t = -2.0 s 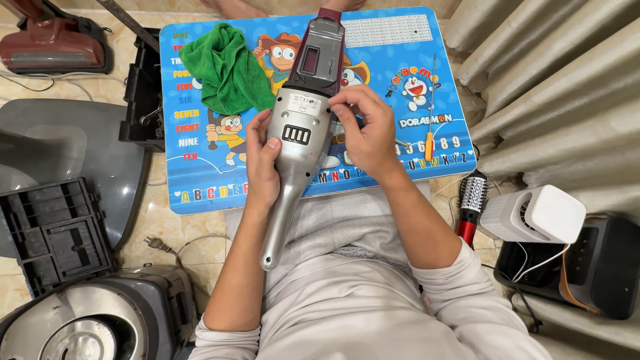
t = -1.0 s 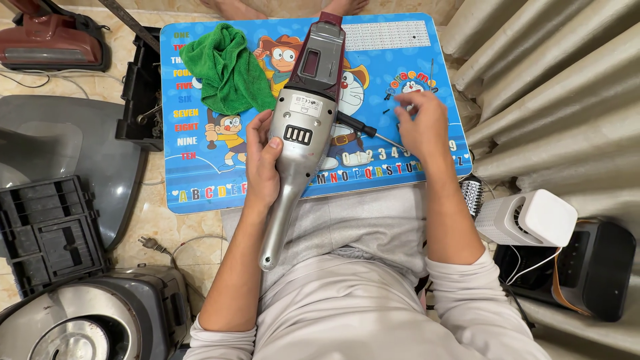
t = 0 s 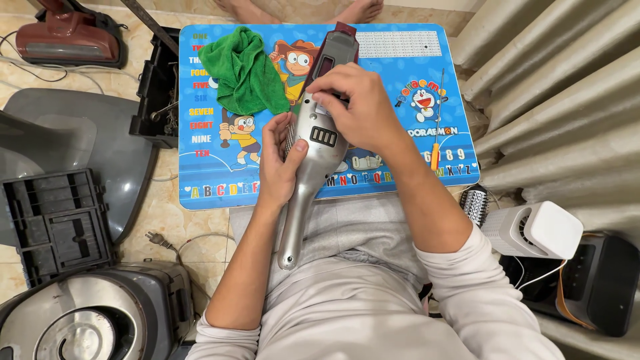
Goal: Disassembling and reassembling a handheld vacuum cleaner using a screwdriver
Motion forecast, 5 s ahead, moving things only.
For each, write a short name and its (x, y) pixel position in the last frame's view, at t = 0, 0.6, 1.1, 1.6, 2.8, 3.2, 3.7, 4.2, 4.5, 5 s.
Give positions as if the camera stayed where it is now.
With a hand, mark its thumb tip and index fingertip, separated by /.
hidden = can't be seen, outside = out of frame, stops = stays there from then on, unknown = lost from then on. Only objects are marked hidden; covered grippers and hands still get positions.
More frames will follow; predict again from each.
small black screw: (397, 105) (397, 105) (397, 105) (401, 104) (301, 169) (356, 148) (367, 151) hidden hidden hidden
small black screw: (400, 101) (400, 101) (400, 101) (400, 101) (400, 101) (400, 101) (400, 101) (400, 101) (406, 111) (367, 120)
left hand: (301, 142)/(288, 117) (305, 143)/(288, 117) (307, 143)/(286, 116) (309, 146)/(288, 114) (340, 173)/(306, 112) (341, 176)/(306, 110) stops
right hand: (316, 93)/(308, 92) (308, 100)/(300, 95) (411, 96)/(404, 84) (405, 106)/(400, 103) (307, 167)/(307, 167) (371, 152)/(366, 147) (382, 153)/(377, 146) (416, 120)/(412, 118) (405, 115)/(403, 110) (386, 119)/(377, 115)

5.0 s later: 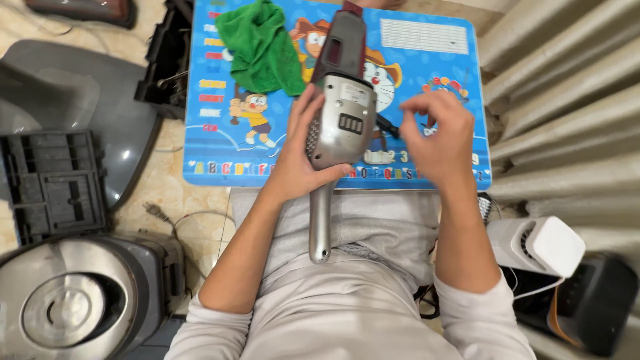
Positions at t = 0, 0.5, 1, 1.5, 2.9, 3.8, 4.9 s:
silver and maroon handheld vacuum cleaner: (344, 117) (341, 113) (342, 116) (347, 115) (345, 113) (343, 111) (349, 90)
black-handled screwdriver: (392, 130) (392, 130) (392, 130) (392, 130) (392, 130) (396, 127) (431, 169)
small black screw: hidden (408, 130) (408, 130) (413, 127) (328, 239) (332, 239) (374, 205)
small black screw: (403, 108) (298, 155) hidden hidden hidden hidden hidden
left hand: (356, 169)/(324, 94) (345, 160)/(322, 95) (343, 162)/(323, 94) (357, 165)/(328, 93) (351, 153)/(317, 91) (346, 156)/(307, 100) (363, 201)/(371, 195)
right hand: (409, 111)/(400, 106) (314, 155)/(314, 157) (323, 174)/(319, 176) (419, 131)/(418, 125) (336, 241)/(327, 240) (397, 141)/(396, 116) (434, 179)/(424, 155)

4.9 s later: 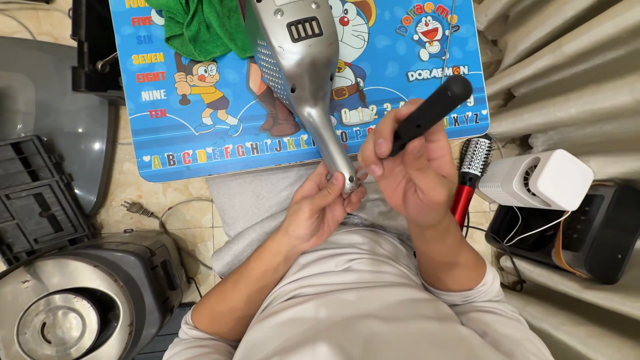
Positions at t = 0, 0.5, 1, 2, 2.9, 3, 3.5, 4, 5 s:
black-handled screwdriver: (408, 133) (390, 139) (388, 145) (393, 158) (386, 162) (385, 161) (380, 166) (386, 173) (378, 175)
left hand: (340, 176)/(350, 167) (341, 175)/(351, 161) (340, 175)/(350, 145) (335, 176)/(344, 143) (335, 175)/(344, 141) (336, 176)/(344, 142) (338, 177)/(344, 144) (336, 179)/(341, 147) (336, 179)/(340, 148)
right hand: (414, 144)/(399, 115) (400, 146)/(379, 124) (395, 155)/(375, 131) (385, 174)/(452, 117) (376, 177)/(430, 129) (376, 175)/(432, 129) (377, 175)/(413, 152) (380, 182)/(426, 154) (351, 179)/(405, 168)

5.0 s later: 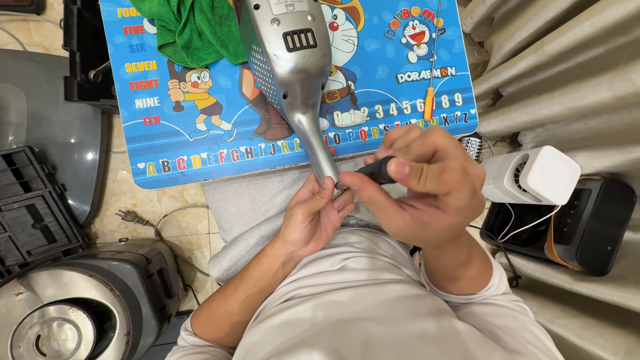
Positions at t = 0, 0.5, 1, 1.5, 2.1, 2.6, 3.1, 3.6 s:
silver and maroon handheld vacuum cleaner: (297, 49) (293, 46) (291, 49) (294, 48) (296, 49) (286, 45) (292, 47) (285, 43)
black-handled screwdriver: (369, 174) (374, 184) (353, 189) (352, 186) (350, 187) (349, 187) (348, 187) hidden
left hand: (331, 181)/(334, 151) (329, 180)/(332, 151) (324, 175)/(335, 158) (319, 176)/(330, 159) stops
right hand: (344, 180)/(394, 166) (367, 205)/(404, 178) (393, 186)/(387, 202) (384, 172)/(380, 191) (362, 199)/(396, 200) (339, 205)/(368, 210) (384, 193)/(390, 208) (362, 193)/(375, 208)

